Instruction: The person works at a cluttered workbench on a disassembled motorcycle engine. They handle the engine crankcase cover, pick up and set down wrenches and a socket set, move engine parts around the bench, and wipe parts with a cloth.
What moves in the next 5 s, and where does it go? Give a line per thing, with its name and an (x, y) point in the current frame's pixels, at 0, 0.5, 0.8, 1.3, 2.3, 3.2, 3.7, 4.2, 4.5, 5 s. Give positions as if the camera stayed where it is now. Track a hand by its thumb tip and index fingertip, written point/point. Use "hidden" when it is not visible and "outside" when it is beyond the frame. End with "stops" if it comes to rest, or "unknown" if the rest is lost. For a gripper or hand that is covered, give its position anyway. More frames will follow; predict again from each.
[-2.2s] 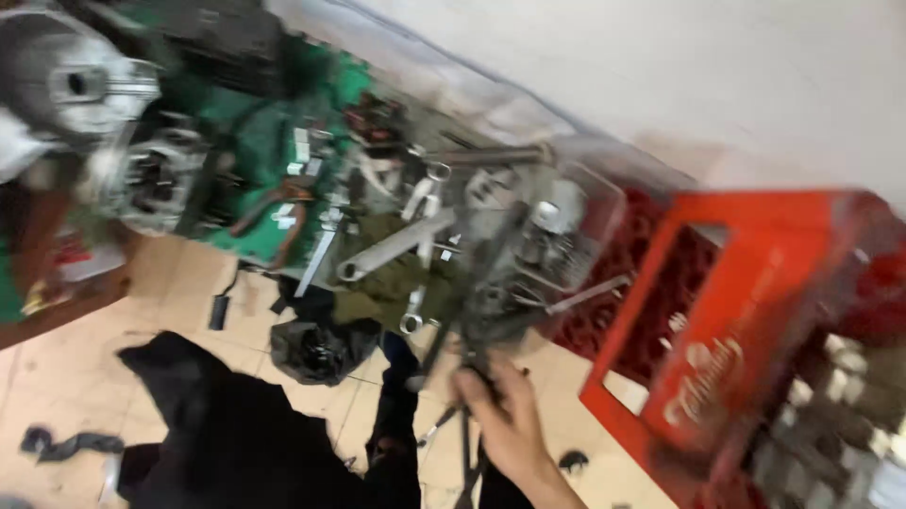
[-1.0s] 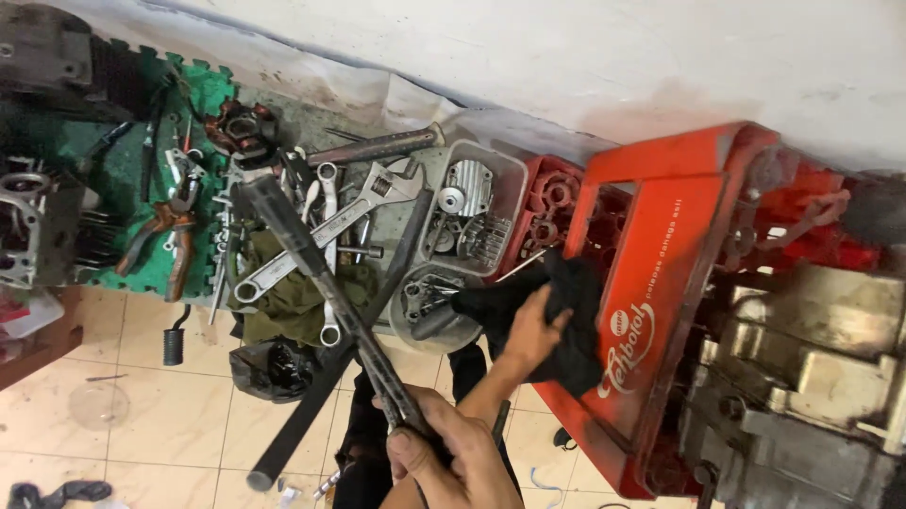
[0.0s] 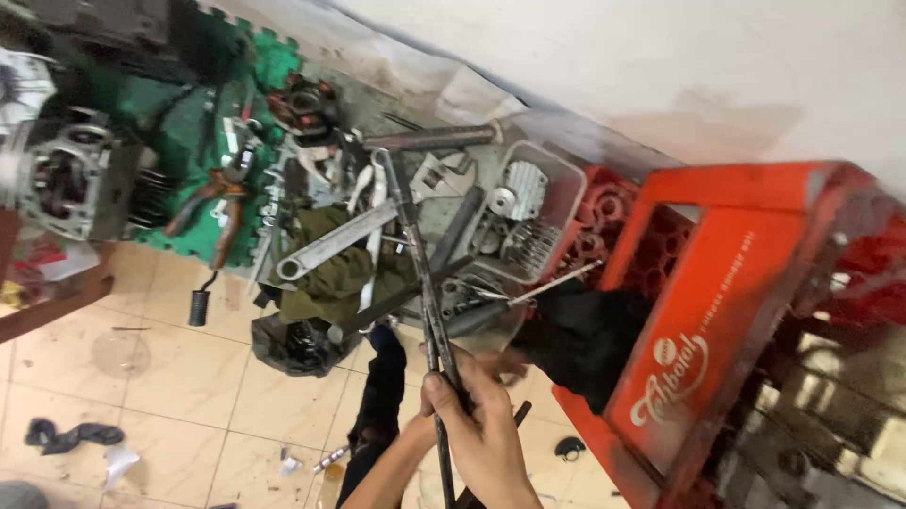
bunch of T-handle socket wrenches: (442, 346) (367, 343) (306, 282) (276, 197) (258, 188) (245, 199) stops
olive green rag: (337, 271) (337, 271) (337, 271) (337, 271) (337, 271) (308, 281) (351, 295) (366, 298) (341, 286) (355, 309)
large silver adjustable wrench: (371, 222) (371, 222) (371, 222) (371, 222) (371, 222) (371, 222) (371, 222) (407, 251) (410, 233) (430, 214)
left hand: (500, 385)/(518, 364) (357, 403)/(365, 361) (308, 391)/(304, 361) (236, 260)/(208, 246) (242, 244)/(208, 235) (284, 334)/(263, 265) (275, 319)/(256, 290) (277, 318)/(284, 290) (282, 336)/(320, 303) (272, 321)/(242, 309)
right hand: (428, 381)/(422, 353) (346, 375)/(352, 349) (280, 313)/(288, 299) (245, 212)/(253, 198) (242, 228)/(255, 213) (337, 318)/(338, 299) (405, 311)/(399, 295) (409, 311)/(401, 294) (301, 323)/(305, 280) (364, 303)/(368, 290)

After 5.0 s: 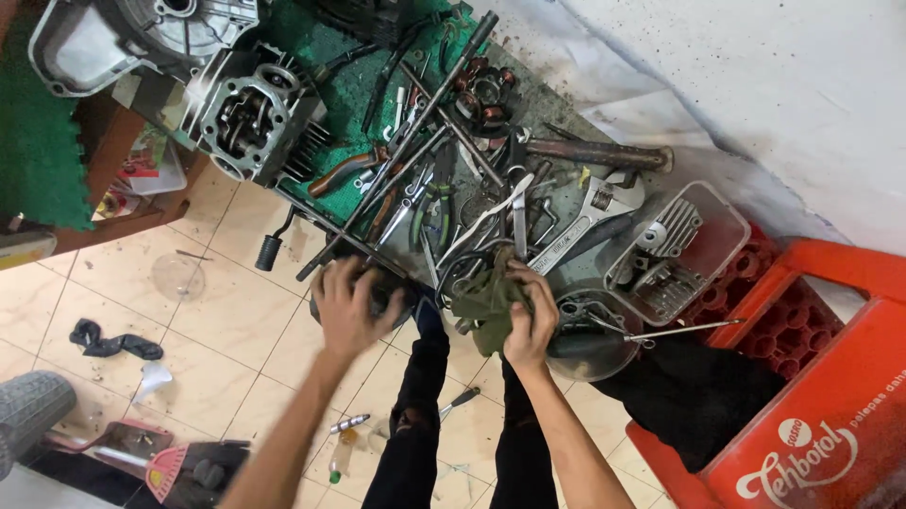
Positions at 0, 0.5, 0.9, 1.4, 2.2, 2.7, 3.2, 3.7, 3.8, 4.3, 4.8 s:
bunch of T-handle socket wrenches: (392, 160) (392, 160) (392, 160) (392, 160) (392, 160) (392, 160) (392, 160) (392, 160) (392, 160) (392, 160) (392, 137)
olive green rag: (490, 300) (508, 319) (505, 293) (491, 266) (485, 265) (488, 251) (494, 252) (493, 261) (493, 265) (480, 272) (472, 273)
left hand: (398, 289)/(376, 271) (469, 334)/(488, 321) (482, 334)/(481, 317) (457, 308)/(459, 293) (378, 427)/(386, 427) (319, 375)/(335, 382) (350, 406)/(357, 404) (298, 304)/(299, 300) (291, 285)/(292, 270) (342, 268)/(334, 254) (343, 263)/(340, 248)
right hand: (516, 300)/(511, 285) (532, 302)/(534, 312) (515, 326)/(524, 319) (479, 271)/(480, 247) (450, 255)/(462, 237) (444, 248)/(459, 226) (447, 249)/(464, 214) (458, 247)/(468, 227) (462, 248)/(469, 228) stops

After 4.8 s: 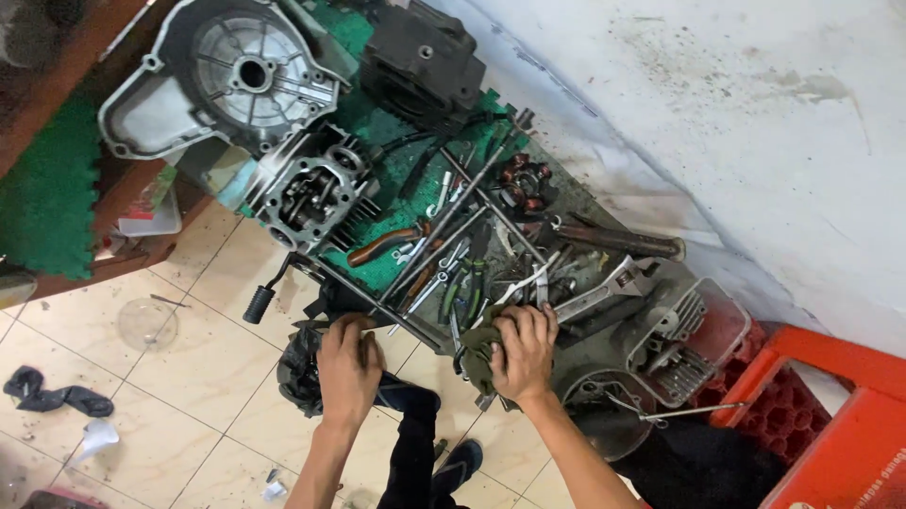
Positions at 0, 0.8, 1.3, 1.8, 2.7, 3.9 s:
bunch of T-handle socket wrenches: (439, 226) (436, 226) (442, 239) (456, 255) stops
olive green rag: (484, 351) (486, 353) (491, 358) (517, 372) stops
long black-handled screwdriver: (651, 417) (651, 417) (651, 417) (651, 417) (667, 439) (670, 459)
metal cylinder gasket: (597, 396) (597, 396) (597, 396) (597, 396) (597, 396) (614, 448)
left hand: (372, 340)/(371, 325) (388, 337)/(392, 327) (393, 355)/(390, 350) (466, 448)/(469, 460) (502, 473)/(505, 459) (597, 500)/(599, 477)
right hand: (491, 343)/(498, 322) (502, 351)/(509, 328) (518, 364)/(526, 340) (553, 503)/(550, 495) (671, 444)/(677, 435) (660, 504)/(669, 501)

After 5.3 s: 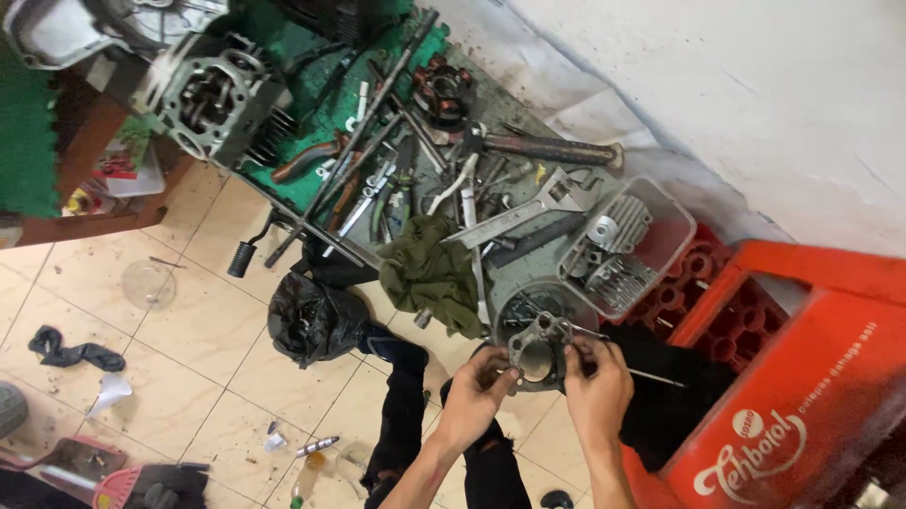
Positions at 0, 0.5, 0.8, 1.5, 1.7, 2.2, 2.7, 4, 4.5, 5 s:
olive green rag: (429, 273) (429, 273) (429, 273) (451, 259) (447, 258) (446, 250) (447, 242) hidden (425, 218) (425, 218)
metal cylinder gasket: (538, 353) (533, 329) (509, 308) (509, 308) (509, 308) (509, 308) (509, 308) hidden hidden hidden
left hand: (519, 372)/(517, 357) (436, 357)/(443, 343) (360, 337)/(374, 338) (463, 314)/(458, 273) (456, 318)/(460, 290) (278, 238)/(284, 235) (284, 319)/(289, 319) (205, 171)/(213, 173) (152, 114)/(164, 120) (148, 87)/(161, 93)
right hand: (572, 349)/(579, 340) (569, 339)/(578, 326) (404, 321)/(419, 260) (492, 289)/(498, 282) (496, 279)/(495, 269) (447, 253)/(453, 240) (451, 243)/(457, 228) outside outside outside

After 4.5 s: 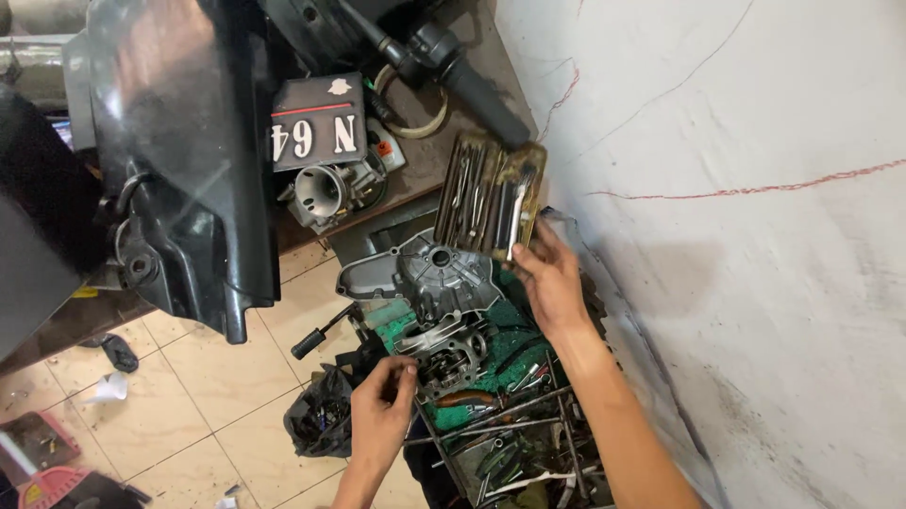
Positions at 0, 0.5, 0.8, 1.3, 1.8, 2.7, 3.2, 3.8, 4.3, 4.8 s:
open metal tool tin: (490, 198) (501, 241) (497, 322) (462, 438) outside outside outside outside outside outside
left hand: (413, 370)/(413, 367) (425, 353)/(425, 351) (412, 319)/(478, 316) (361, 424)/(438, 414) outside/(392, 500) outside outside/(314, 500) outside/(317, 496) outside/(311, 497) outside
right hand: (516, 245)/(526, 212) (532, 290)/(549, 248) (544, 391)/(555, 336) outside/(564, 445) outside outside outside outside outside outside

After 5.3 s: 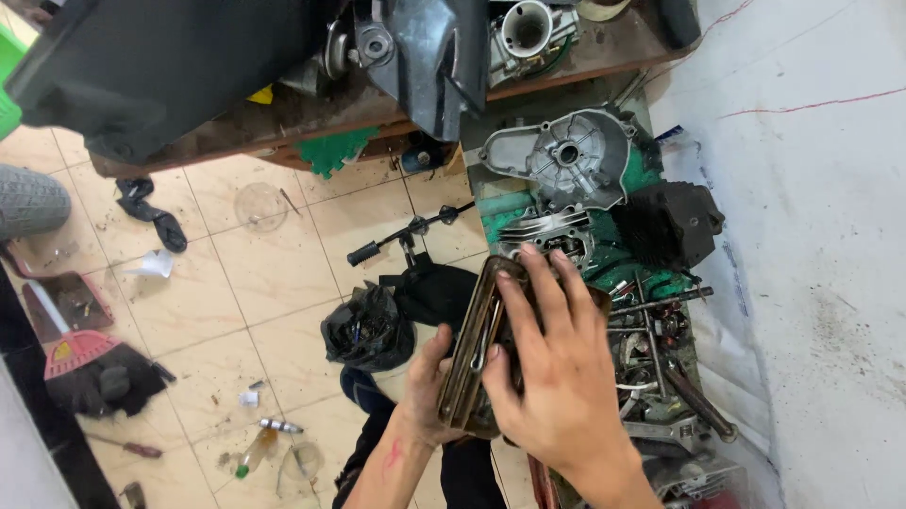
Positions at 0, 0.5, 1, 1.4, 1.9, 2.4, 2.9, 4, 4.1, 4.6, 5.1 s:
open metal tool tin: (517, 351) (511, 368) (498, 354) (491, 363) (491, 351) (498, 343) (465, 325) (504, 378) (526, 364) (669, 226) (534, 346)
left hand: (436, 323)/(500, 343) (437, 310)/(507, 342) (415, 318)/(493, 328) (409, 309)/(491, 318) (414, 307)/(492, 327) (417, 331)/(473, 336) (430, 322)/(448, 295) (469, 377)/(480, 360) (467, 358)/(484, 357) (465, 315)/(472, 320) (509, 329)/(511, 306)
right hand: (496, 345)/(507, 270) (493, 333)/(514, 295) (482, 387)/(484, 355) (511, 328)/(502, 282) (499, 310)/(493, 284) (478, 459)/(490, 451) (561, 341)/(570, 331) (538, 409)/(543, 388) (566, 398)/(572, 377) (683, 276)/(691, 248) (570, 370)/(569, 348)

